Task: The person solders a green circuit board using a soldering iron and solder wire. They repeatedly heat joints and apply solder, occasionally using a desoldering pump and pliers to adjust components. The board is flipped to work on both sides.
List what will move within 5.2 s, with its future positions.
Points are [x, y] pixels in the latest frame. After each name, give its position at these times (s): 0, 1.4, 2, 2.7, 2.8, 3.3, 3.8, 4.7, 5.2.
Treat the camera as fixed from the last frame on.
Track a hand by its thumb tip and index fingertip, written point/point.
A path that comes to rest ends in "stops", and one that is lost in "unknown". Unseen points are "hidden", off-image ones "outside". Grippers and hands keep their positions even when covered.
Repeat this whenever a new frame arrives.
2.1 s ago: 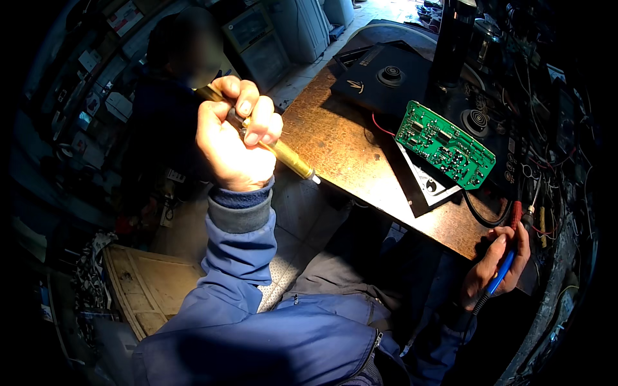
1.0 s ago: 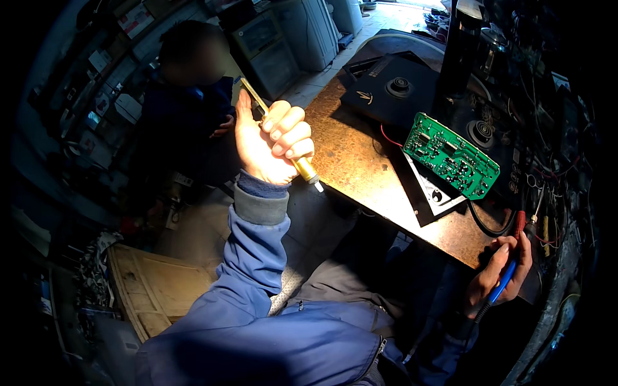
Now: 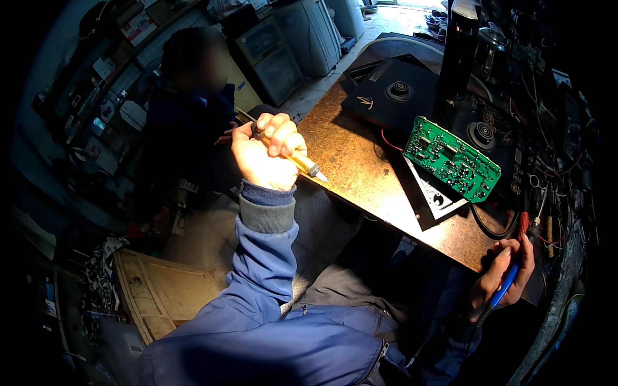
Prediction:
gold desoldering pump: [283, 147] [406, 167] [403, 185] [407, 172] [408, 173] [407, 171] [415, 180] stops
blue-handled soldering iron: [517, 259] [515, 253] [516, 255] [511, 252] [507, 255] [506, 259] [501, 256] stops
left hand: [254, 123]/[261, 129] [412, 169]/[425, 164] [424, 209]/[425, 160] [413, 194]/[421, 154] [414, 195]/[423, 157] [424, 185]/[429, 163] [430, 195]/[433, 167] [431, 195]/[432, 170] [428, 196]/[429, 171]
right hand: [509, 252]/[527, 234] [507, 256]/[524, 234] [517, 267]/[523, 240] [516, 262]/[519, 245] [511, 264]/[515, 251] [513, 263]/[513, 252] [504, 257]/[508, 249] [496, 257]/[502, 247] [495, 258]/[502, 248]

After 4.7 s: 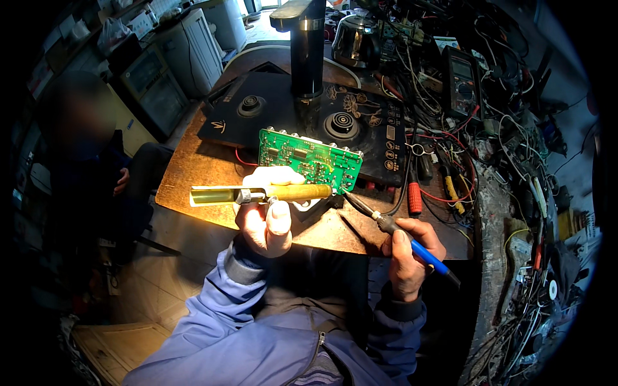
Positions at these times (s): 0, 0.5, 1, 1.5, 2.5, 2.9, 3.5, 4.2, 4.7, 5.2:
gold desoldering pump: [264, 194] [260, 197] [244, 195] [245, 192] [285, 170] [270, 179] [255, 153] [262, 149] [271, 146] [289, 131]
blue-handled soldering iron: [395, 230] [395, 229] [395, 230] [395, 231] [409, 222] [407, 229] [436, 224] [457, 218] [451, 212] [449, 212]
green circuit board: [311, 161] [311, 161] [311, 161] [311, 161] [317, 166] [307, 165] [288, 159] [289, 155] [309, 153] [321, 149]
left hand: [280, 206]/[283, 178] [276, 208]/[279, 181] [252, 202]/[258, 177] [254, 199]/[262, 175] [301, 185]/[318, 138] [285, 189]/[306, 138] [276, 186]/[283, 134] [276, 184]/[282, 131] [288, 179]/[302, 128] [302, 172]/[315, 124]
right hand: [393, 234]/[397, 223] [393, 236]/[398, 224] [393, 234]/[399, 223] [400, 233]/[402, 223] [412, 230]/[417, 217] [403, 238]/[413, 222] [434, 238]/[439, 216] [460, 228]/[460, 213] [454, 219]/[454, 208] [450, 211]/[452, 204]

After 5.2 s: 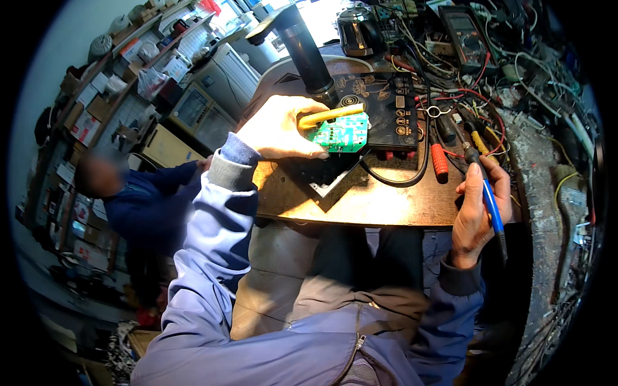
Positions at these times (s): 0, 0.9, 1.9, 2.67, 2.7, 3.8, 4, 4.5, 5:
gold desoldering pump: [303, 123] [239, 155] [265, 183] [277, 184] [276, 184] [283, 188] [283, 188] [243, 172] [301, 151]
blue-handled soldering iron: [476, 168] [474, 183] [426, 187] [424, 186] [424, 186] [423, 188] [423, 188] [427, 189] [435, 185]
green circuit board: [333, 131] [315, 140] [315, 140] [315, 140] [315, 140] [315, 140] [315, 140] [315, 140] [320, 141]
left hand: [321, 155]/[326, 112] [230, 151]/[261, 151] [276, 192]/[291, 162] [291, 193]/[298, 161] [291, 193]/[298, 161] [299, 195]/[302, 166] [299, 195]/[302, 166] [255, 175]/[267, 156] [316, 155]/[310, 128]
right hand: [475, 165]/[479, 158] [480, 183]/[479, 172] [433, 184]/[431, 178] [429, 183]/[427, 176] [429, 183]/[427, 177] [427, 184]/[426, 179] [427, 185]/[426, 179] [431, 186]/[429, 180] [444, 183]/[441, 176]

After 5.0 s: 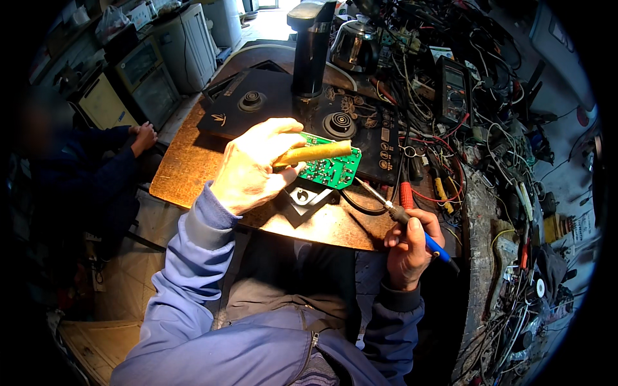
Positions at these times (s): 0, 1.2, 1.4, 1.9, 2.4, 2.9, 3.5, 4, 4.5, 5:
gold desoldering pump: [281, 158] [290, 139] [288, 140] [284, 167] [263, 209] [251, 221] [255, 200] [260, 186] [268, 167] [266, 151]
blue-handled soldering iron: [404, 219] [410, 216] [410, 217] [408, 217] [405, 223] [400, 235] [402, 227] [402, 221] [407, 218] [411, 216]
green circuit board: [312, 157] [312, 152] [312, 152] [314, 159] [306, 178] [304, 178] [309, 166] [308, 162] [309, 158] [309, 155]
left hand: [295, 166]/[300, 138] [288, 165]/[310, 127] [288, 163]/[311, 122] [288, 173]/[301, 141] [272, 184]/[283, 174] [261, 191]/[270, 177] [270, 179]/[282, 151] [276, 179]/[291, 139] [282, 177]/[301, 133] [291, 174]/[302, 119]
right hand: [414, 220]/[409, 212] [421, 217]/[417, 209] [421, 217]/[416, 209] [416, 219]/[414, 210] [413, 226]/[411, 215] [400, 243]/[405, 227] [401, 234]/[408, 220] [407, 225]/[410, 214] [414, 222]/[415, 211] [422, 219]/[419, 209]

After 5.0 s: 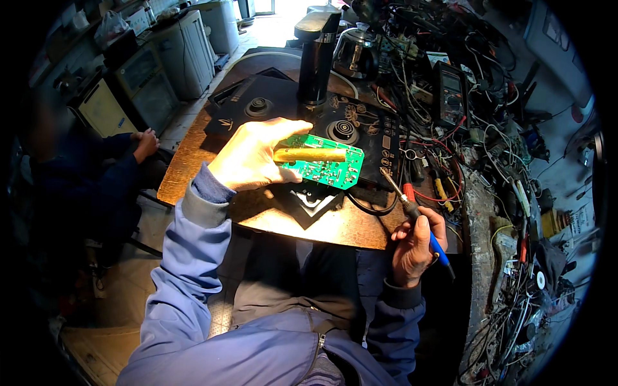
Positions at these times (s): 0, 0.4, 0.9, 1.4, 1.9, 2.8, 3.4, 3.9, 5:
gold desoldering pump: [275, 155] [273, 157] [273, 160] [273, 161] [274, 164] [276, 166] [275, 167] [275, 168] [263, 185]
blue-handled soldering iron: [414, 215] [415, 220] [403, 225] [400, 225] [399, 225] [399, 225] [399, 225] [398, 224] [394, 221]
left hand: [299, 177]/[309, 125] [298, 177]/[308, 127] [298, 178]/[309, 129] [298, 179]/[307, 131] [298, 182]/[308, 133] [298, 184]/[308, 135] [297, 184]/[309, 136] [297, 184]/[309, 138] [267, 175]/[280, 184]
right hand: [424, 217]/[421, 208] [425, 223]/[421, 213] [413, 228]/[407, 216] [409, 228]/[405, 216] [409, 228]/[405, 217] [407, 225]/[403, 217] [404, 226]/[402, 217] [404, 224]/[401, 216] [396, 221]/[394, 214]

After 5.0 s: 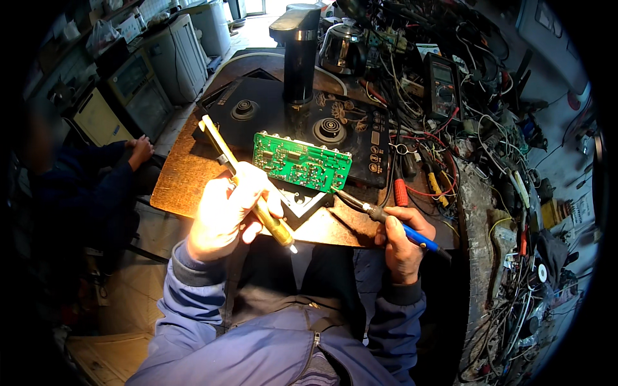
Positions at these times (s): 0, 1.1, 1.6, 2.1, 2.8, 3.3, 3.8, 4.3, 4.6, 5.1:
gold desoldering pump: [247, 187] [281, 230] [284, 237] [282, 238] [285, 231] [285, 230] [292, 229] [318, 243] [309, 226] [234, 174]
blue-handled soldering iron: [385, 218] [382, 218] [379, 219] [382, 219] [383, 219] [383, 219] [382, 219] [394, 223] [396, 221] [402, 218]
left hand: [250, 178]/[265, 186] [306, 239]/[296, 208] [314, 245]/[298, 214] [310, 248]/[298, 217] [310, 248]/[295, 209] [312, 237]/[297, 209] [320, 237]/[304, 205] [346, 234]/[336, 212] [336, 220]/[325, 200] [229, 170]/[244, 162]
right hand: [388, 219]/[385, 211] [383, 220]/[383, 212] [385, 221]/[383, 212] [384, 222]/[384, 213] [384, 223]/[384, 213] [384, 223]/[384, 212] [383, 223]/[384, 212] [400, 222]/[399, 215] [401, 220]/[400, 213] [408, 218]/[406, 210]

